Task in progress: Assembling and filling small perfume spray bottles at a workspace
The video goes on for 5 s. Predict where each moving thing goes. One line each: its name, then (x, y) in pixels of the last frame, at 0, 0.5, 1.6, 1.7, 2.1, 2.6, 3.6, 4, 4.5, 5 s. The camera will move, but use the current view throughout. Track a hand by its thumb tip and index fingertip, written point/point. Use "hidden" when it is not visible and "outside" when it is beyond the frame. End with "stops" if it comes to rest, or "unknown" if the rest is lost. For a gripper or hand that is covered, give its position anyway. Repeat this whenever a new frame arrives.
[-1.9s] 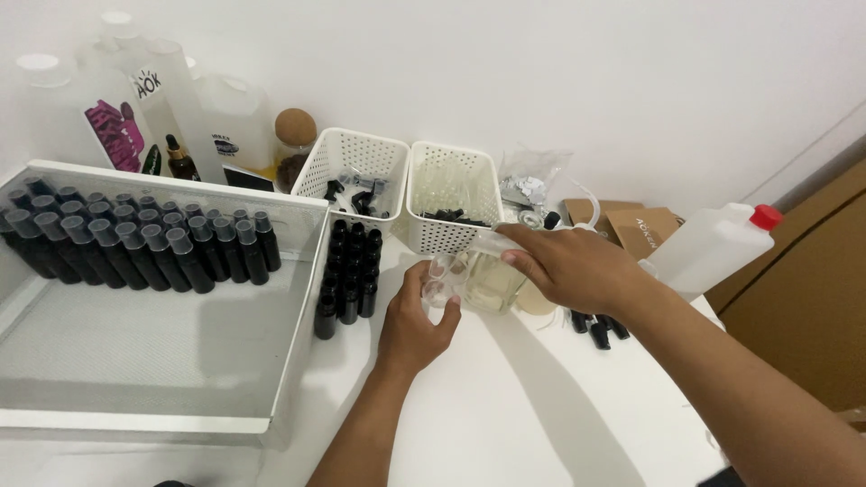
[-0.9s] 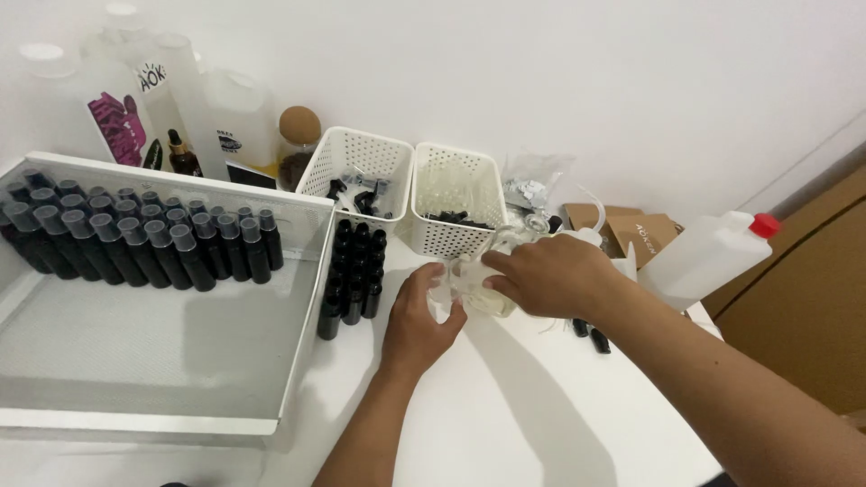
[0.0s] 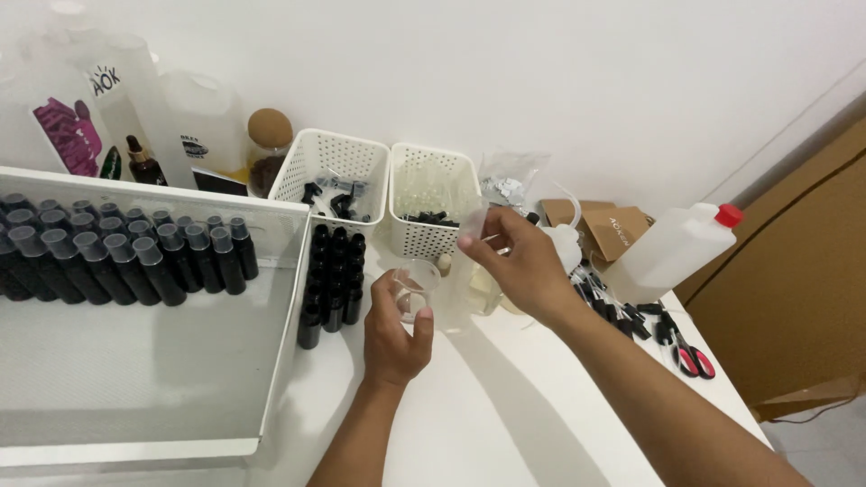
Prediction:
clear plastic graduated cylinder: (464, 260) (436, 251) stops
small clear glass beaker: (413, 291) (412, 295) (473, 281) (500, 262) (524, 242) (505, 266) (500, 271) (496, 255) (535, 205) (490, 156)
small black perfume bottle: (309, 327) (309, 327) (309, 327) (309, 327) (307, 305) (358, 345) (393, 283) (403, 269) (421, 207) (437, 202)
left hand: (427, 307)/(404, 272) (426, 308)/(405, 273) (485, 327)/(446, 265) (489, 329)/(445, 268) (312, 362)/(294, 302) (369, 348)/(349, 342) (392, 285)/(397, 264) (406, 278)/(396, 247) (427, 214)/(415, 182) (441, 215)/(432, 179)
right hand: (460, 242)/(473, 229) (447, 231)/(454, 213) (468, 299)/(478, 257) (489, 281)/(499, 239) (515, 256)/(522, 212) (502, 286)/(501, 237) (498, 301)/(493, 239) (492, 280)/(499, 231) (523, 229)/(540, 183) (484, 188)/(494, 133)

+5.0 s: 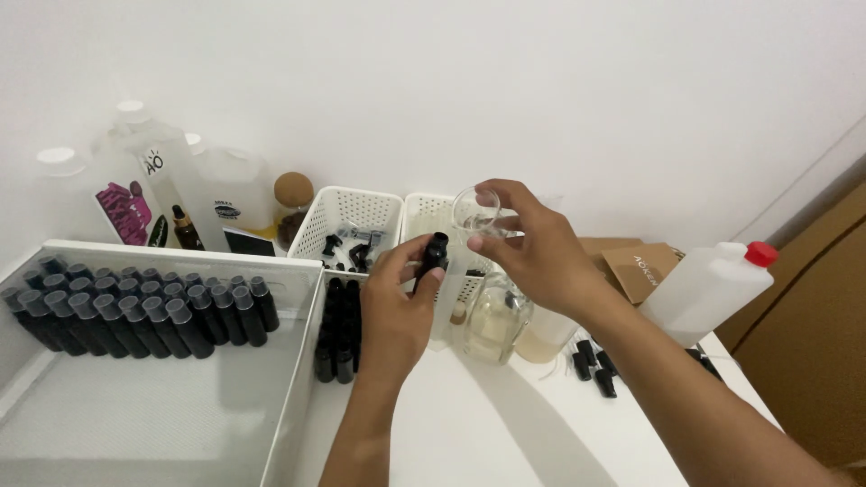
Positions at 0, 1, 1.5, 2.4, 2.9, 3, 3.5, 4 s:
small clear glass beaker: (478, 215) (468, 224) (462, 223) (458, 225) (454, 225) (453, 225) (444, 226) (438, 227)
right hand: (472, 247)/(482, 193) (478, 248)/(470, 192) (473, 245)/(460, 191) (473, 246)/(453, 195) (471, 245)/(448, 194) (471, 245)/(447, 195) (466, 245)/(437, 199) (469, 243)/(431, 200)

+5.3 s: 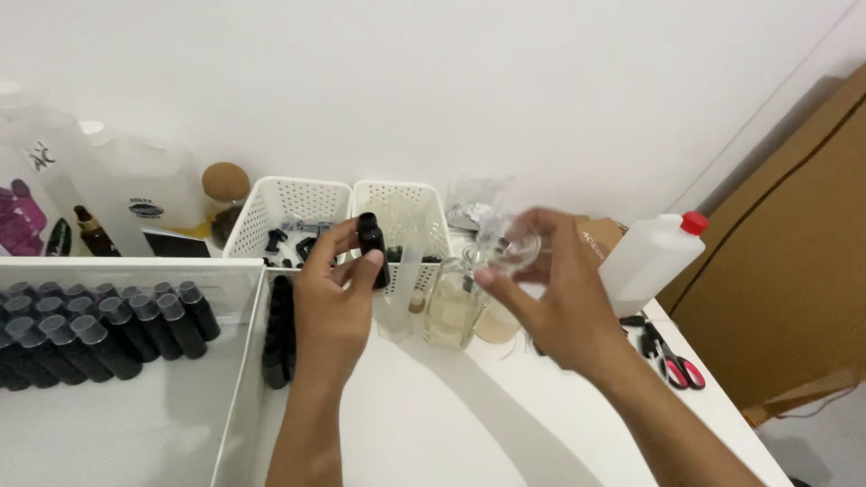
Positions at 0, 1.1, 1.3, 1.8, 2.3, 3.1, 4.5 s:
small clear glass beaker: (507, 248) (527, 382) stops
small black perfume bottle: (374, 250) (372, 250) (372, 248) (367, 245) (381, 256) (338, 243) (341, 237)
black spray pump with dip tube: hidden (623, 335) (662, 301) (493, 259) (482, 258) (371, 221) (334, 200)
left hand: (375, 255)/(365, 223) (377, 255)/(360, 224) (377, 255)/(365, 224) (372, 259)/(366, 223) (387, 260)/(393, 232) (347, 247)/(347, 213) (321, 227)/(352, 218)
right hand: (479, 275)/(514, 233) (622, 344)/(627, 332) (657, 308)/(673, 298) (491, 271)/(498, 251) (486, 272)/(482, 249) (362, 204)/(396, 227) (314, 198)/(316, 201)

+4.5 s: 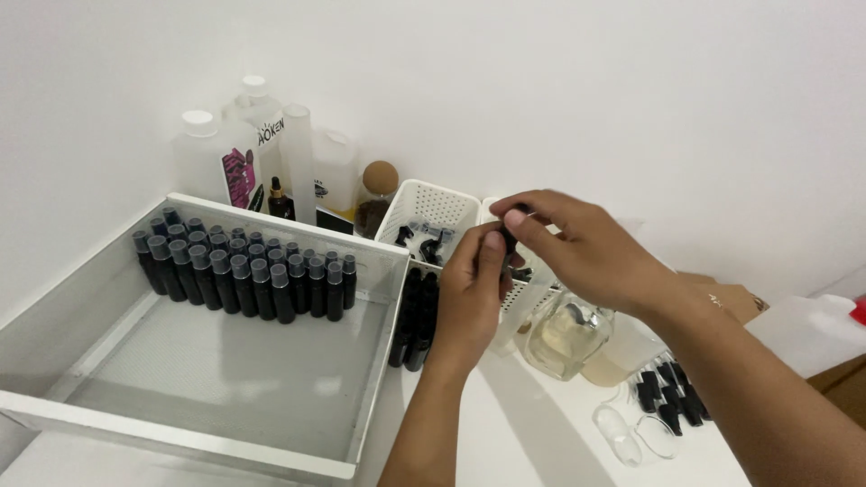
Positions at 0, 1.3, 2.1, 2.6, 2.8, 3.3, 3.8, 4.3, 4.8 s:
small black perfume bottle: (505, 246) (520, 263) (519, 244) (552, 256) (597, 251) (620, 236) (627, 231) (618, 233) (605, 236)
black spray pump with dip tube: (517, 214) (527, 207) (532, 207) (533, 212) (588, 203) (600, 189) (611, 182) (603, 188) (590, 190)
left hand: (492, 234)/(515, 232) (514, 252)/(538, 259) (530, 254)/(524, 229) (538, 256)/(523, 221) (493, 242)/(490, 222) (446, 229)/(441, 218) (421, 251)/(419, 240) (419, 249)/(421, 243) (498, 160)/(493, 179)
right hand: (507, 209)/(494, 211) (518, 211)/(486, 224) (518, 212)/(497, 225) (561, 280)/(561, 256) (606, 270)/(610, 263) (639, 262)/(609, 245) (643, 258)/(617, 234) (634, 259)/(611, 237) (619, 260)/(598, 240)

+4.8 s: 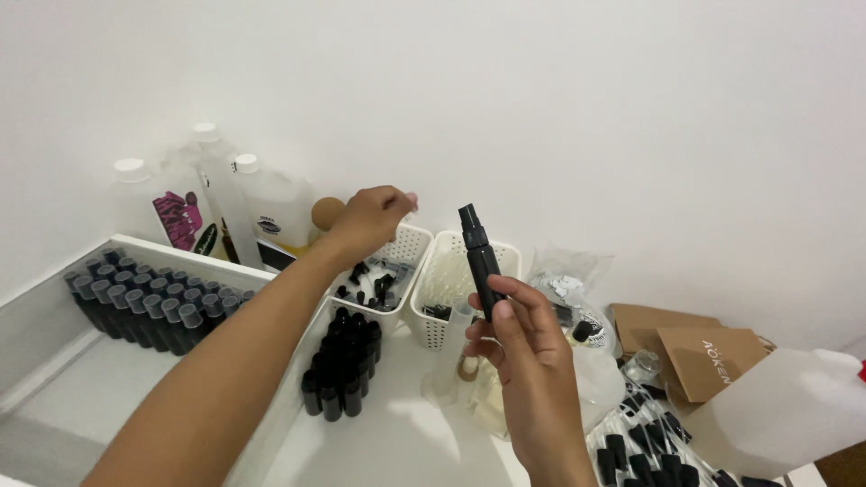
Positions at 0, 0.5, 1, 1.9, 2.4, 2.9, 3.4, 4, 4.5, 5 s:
clear plastic graduated cylinder: (451, 354) (451, 354) (451, 354) (451, 354) (451, 354) (451, 354) (451, 354) (439, 370) stops
small black perfume bottle: (486, 279) (426, 295) (394, 306) (206, 363) (227, 347) (225, 347) stops
black spray pump with dip tube: (472, 226) (409, 253) (385, 267) hidden hidden hidden hidden hidden hidden hidden
small clear plastic cap: (410, 202) (399, 243) (378, 261) (211, 320) (228, 312) (217, 318) (206, 325) stops
clear glass bottle of pale yellow liquid: (491, 400) (491, 400) (491, 400) (491, 400) (491, 400) (491, 400) (491, 400) (491, 400) (491, 400) (504, 387)
left hand: (412, 195)/(415, 214) (399, 215)/(422, 234) (374, 237)/(408, 291) (230, 333)/(200, 350) (201, 339)/(224, 322) (198, 325)/(222, 303) (438, 454)/(433, 417) (431, 420)/(423, 405) (433, 415)/(420, 404) (434, 421)/(419, 412)
right hand: (502, 307)/(491, 282) (443, 322)/(434, 303) (415, 338)/(459, 314) (504, 338)/(517, 293) (519, 332)/(527, 296) (544, 330)/(550, 295) (590, 322)/(592, 298) (558, 360)/(571, 330) (484, 402)/(535, 341) (485, 405)/(535, 365)

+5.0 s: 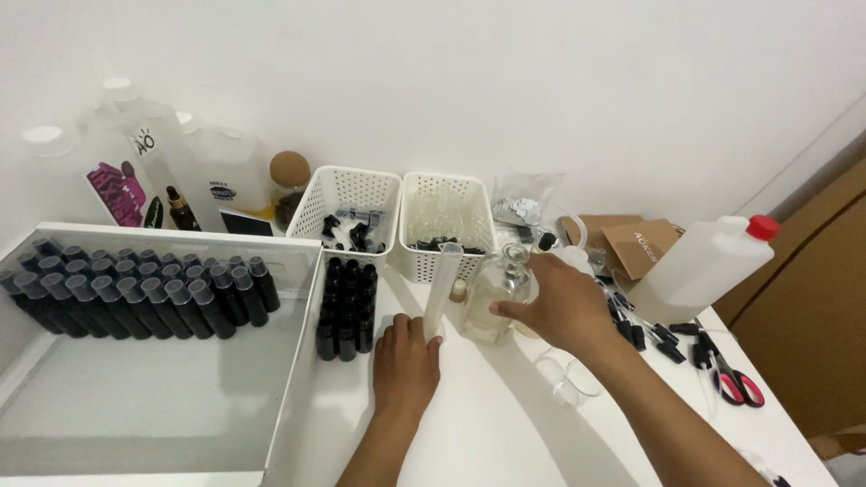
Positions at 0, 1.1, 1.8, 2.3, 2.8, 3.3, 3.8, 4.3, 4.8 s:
clear glass bottle of pale yellow liquid: (497, 295) (542, 296) (543, 302) (554, 303) (556, 299) stops
right hand: (492, 307)/(525, 268) (519, 318)/(573, 234) (515, 322)/(495, 251) (518, 319)/(489, 247) stops

